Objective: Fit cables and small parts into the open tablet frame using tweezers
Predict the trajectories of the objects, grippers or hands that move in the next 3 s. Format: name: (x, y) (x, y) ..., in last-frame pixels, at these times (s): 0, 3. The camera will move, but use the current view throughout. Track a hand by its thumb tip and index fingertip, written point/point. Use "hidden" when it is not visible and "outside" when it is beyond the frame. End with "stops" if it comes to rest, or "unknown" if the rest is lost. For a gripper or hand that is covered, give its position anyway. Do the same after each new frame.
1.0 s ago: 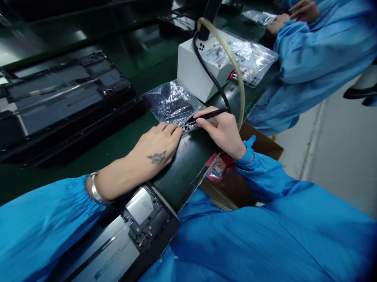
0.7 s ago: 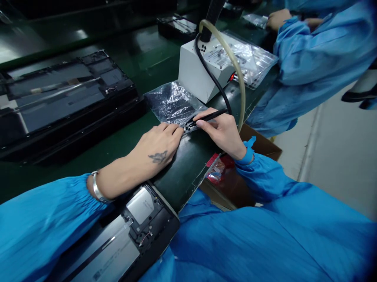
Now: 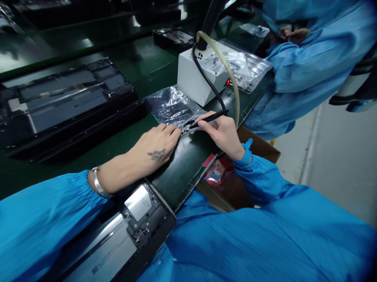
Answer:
black tweezers: (209, 118) (61, 174)
left hand: (171, 141)/(178, 136) outside
right hand: (199, 121)/(196, 122) (46, 187)/(59, 188)

